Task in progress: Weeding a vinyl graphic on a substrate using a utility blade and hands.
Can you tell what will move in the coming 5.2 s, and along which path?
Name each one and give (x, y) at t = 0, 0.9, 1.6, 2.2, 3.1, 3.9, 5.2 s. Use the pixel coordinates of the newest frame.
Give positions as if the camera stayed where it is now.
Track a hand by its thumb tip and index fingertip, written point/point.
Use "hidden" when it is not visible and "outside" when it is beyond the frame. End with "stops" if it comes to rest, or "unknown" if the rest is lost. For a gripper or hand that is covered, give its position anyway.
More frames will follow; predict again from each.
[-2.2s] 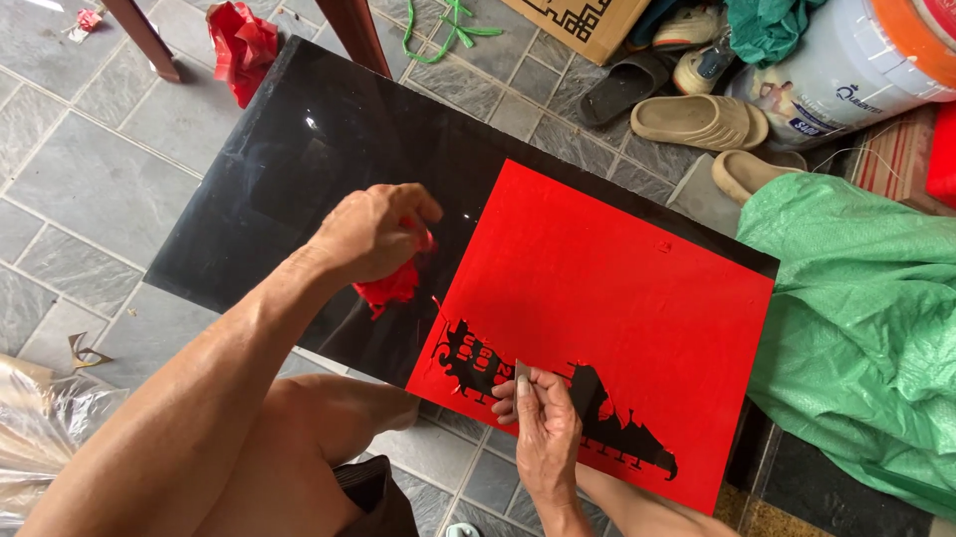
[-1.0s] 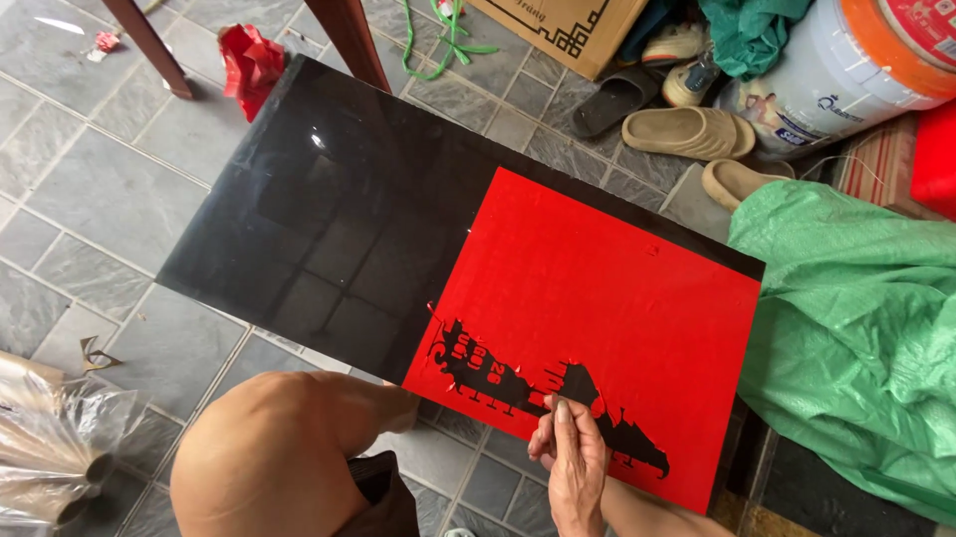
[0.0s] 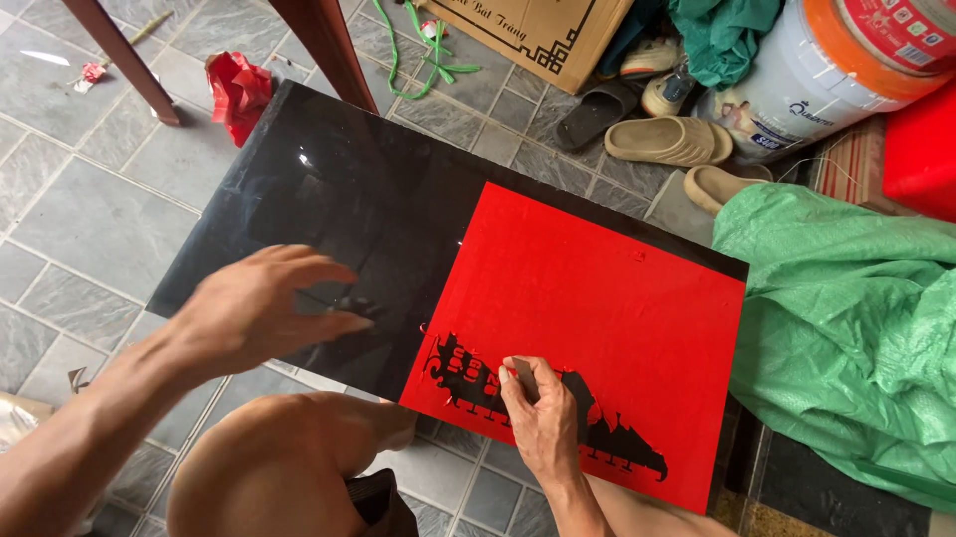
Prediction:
small metal utility blade: (521, 370) (474, 343) (449, 317) (479, 276) (542, 368) (563, 396) (535, 393)
left hand: (354, 329)/(343, 280) (442, 289)/(435, 298) (411, 272)/(411, 286) (446, 300)/(455, 287) (467, 317)/(456, 315) (525, 389)/(527, 368) (504, 425)/(520, 381)
right hand: (502, 371)/(504, 368) (464, 342)/(471, 338) (446, 320)/(455, 328) (469, 290)/(470, 296) (544, 374)/(530, 370) (566, 396)/(552, 404) (538, 393)/(525, 408)

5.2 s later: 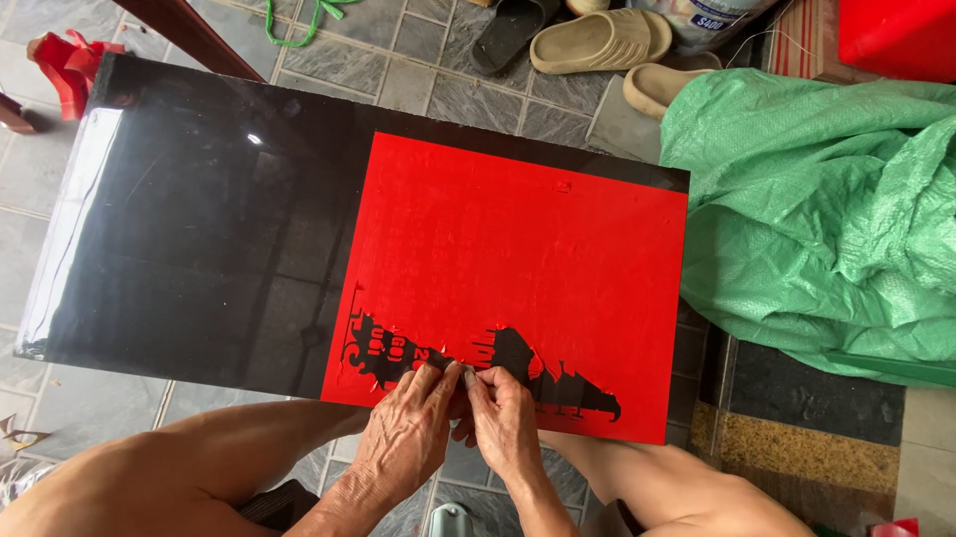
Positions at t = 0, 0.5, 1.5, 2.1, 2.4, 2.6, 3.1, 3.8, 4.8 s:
small metal utility blade: (469, 373) (475, 373) (478, 357) (524, 343) (516, 339) (515, 339) (516, 340) (463, 359) (454, 348)
left hand: (437, 414)/(449, 364) (442, 403)/(452, 356) (448, 358)/(465, 339) (455, 351)/(458, 342) (449, 327)/(445, 331) (456, 314)/(443, 322) (431, 316)/(428, 320) (390, 352)/(392, 340) (431, 371)/(441, 344)
right hand: (470, 373)/(461, 390) (477, 372)/(465, 387) (486, 354)/(470, 364) (529, 345)/(515, 354) (523, 340)/(506, 352) (523, 340)/(507, 352) (523, 341)/(506, 350) (464, 359)/(459, 375) (454, 347)/(443, 364)

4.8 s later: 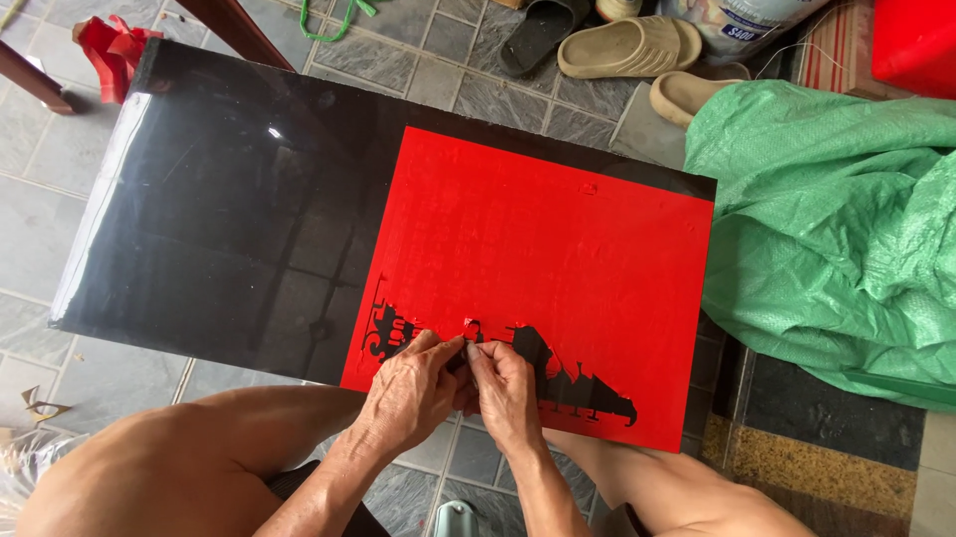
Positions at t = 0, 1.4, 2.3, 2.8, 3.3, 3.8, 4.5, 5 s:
small metal utility blade: (472, 348) (517, 338) (515, 336) (515, 337) (516, 335) (517, 338) (462, 330) (460, 339)
small red vinyl scrap: hidden hidden (453, 313) (440, 310) (434, 306) (386, 275) hidden hidden
left hand: (449, 369)/(459, 343) (444, 333)/(448, 336) (442, 313)/(438, 318) (436, 307)/(432, 321) (429, 304)/(425, 319) (373, 280)/(375, 287) (433, 370)/(430, 374) (434, 375)/(437, 349)
right hand: (473, 346)/(461, 362) (520, 333)/(508, 347) (521, 333)/(507, 347) (520, 333)/(507, 346) (519, 332)/(507, 346) (521, 333)/(508, 346) (466, 332)/(465, 338) (459, 338)/(463, 349)

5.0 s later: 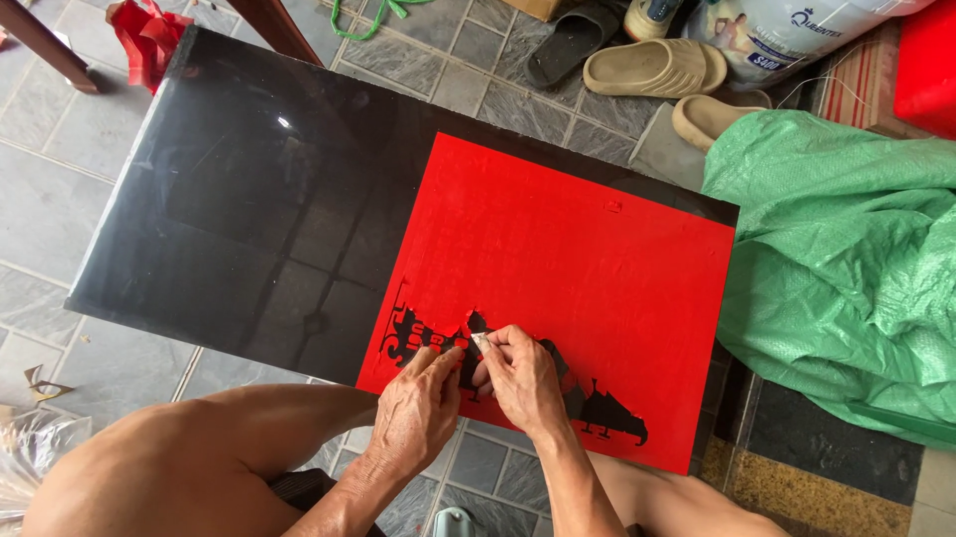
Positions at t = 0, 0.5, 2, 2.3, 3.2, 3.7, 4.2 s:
small metal utility blade: (481, 342) (480, 343) (480, 332) (476, 325) (498, 329) stops
thin red vinyl strip: hidden hidden hidden hidden hidden (450, 294) (468, 266)
left hand: (452, 375)/(456, 349) (459, 375)/(461, 342) (453, 361)/(462, 321) (448, 342)/(452, 310) (445, 296)/(433, 303) (444, 281)/(431, 287) (462, 250)/(453, 259)
right hand: (481, 340)/(482, 351) (480, 340)/(482, 350) (483, 329)/(472, 342) (482, 317)/(474, 331) (502, 323)/(493, 337) stops

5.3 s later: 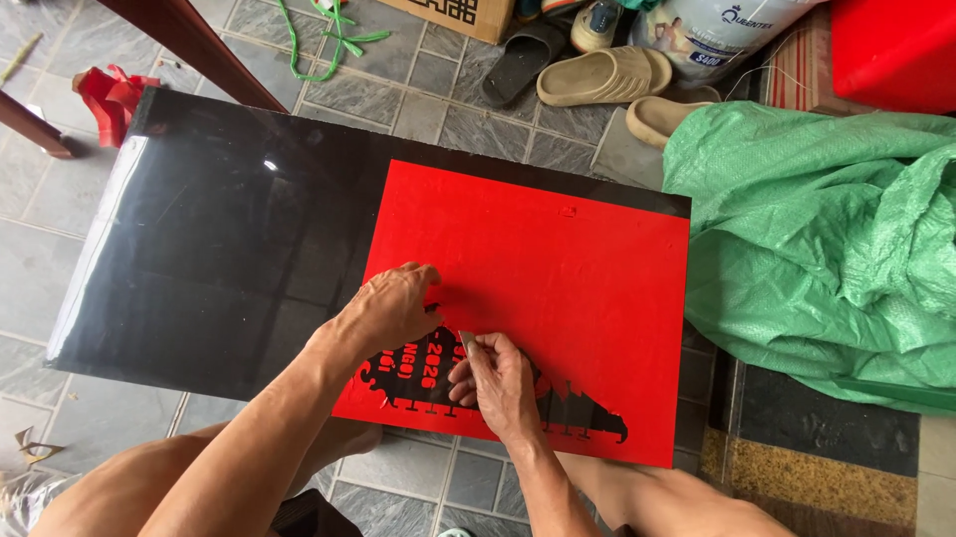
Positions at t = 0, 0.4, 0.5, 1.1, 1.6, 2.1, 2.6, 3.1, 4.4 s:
small metal utility blade: (468, 342) (449, 309) (444, 300) (436, 301) (438, 304) (453, 307) (445, 313) (425, 295) (421, 300)
thin red vinyl strip: (436, 295) (438, 318) (435, 317) (432, 316) (433, 319) (414, 303) (395, 308) (413, 321) (410, 323)
left hand: (435, 309)/(431, 277) (421, 331)/(420, 321) (420, 338)/(423, 320) (420, 339)/(422, 321) (422, 336)/(423, 322) (407, 304)/(405, 305) (382, 296)/(387, 312) (404, 330)/(404, 319) (398, 335)/(400, 324)
right hand: (471, 338)/(464, 346) (452, 307)/(458, 314) (449, 303)/(456, 308) (442, 302)/(449, 306) (445, 305)/(453, 317) (455, 311)/(455, 320) (447, 316)/(446, 325) (431, 294)/(435, 299) (430, 301)/(436, 311)

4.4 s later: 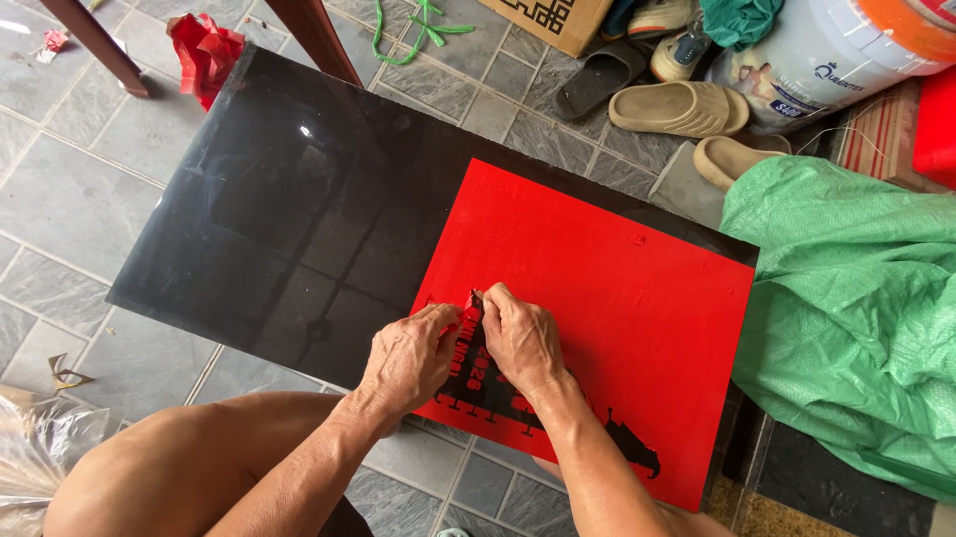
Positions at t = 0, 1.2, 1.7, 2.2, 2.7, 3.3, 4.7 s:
small metal utility blade: (478, 295) (497, 311) (494, 319) stops
thin red vinyl strip: (465, 316) (450, 322) (451, 326) (422, 337) hidden hidden hidden
left hand: (453, 327)/(454, 315) (437, 344)/(438, 330) (440, 355)/(444, 336) (422, 339)/(425, 324) (454, 316)/(449, 281) (455, 307)/(454, 309) (430, 321)/(429, 320)
right hand: (486, 298)/(491, 308) (497, 320)/(498, 321) (495, 330)/(496, 329) stops

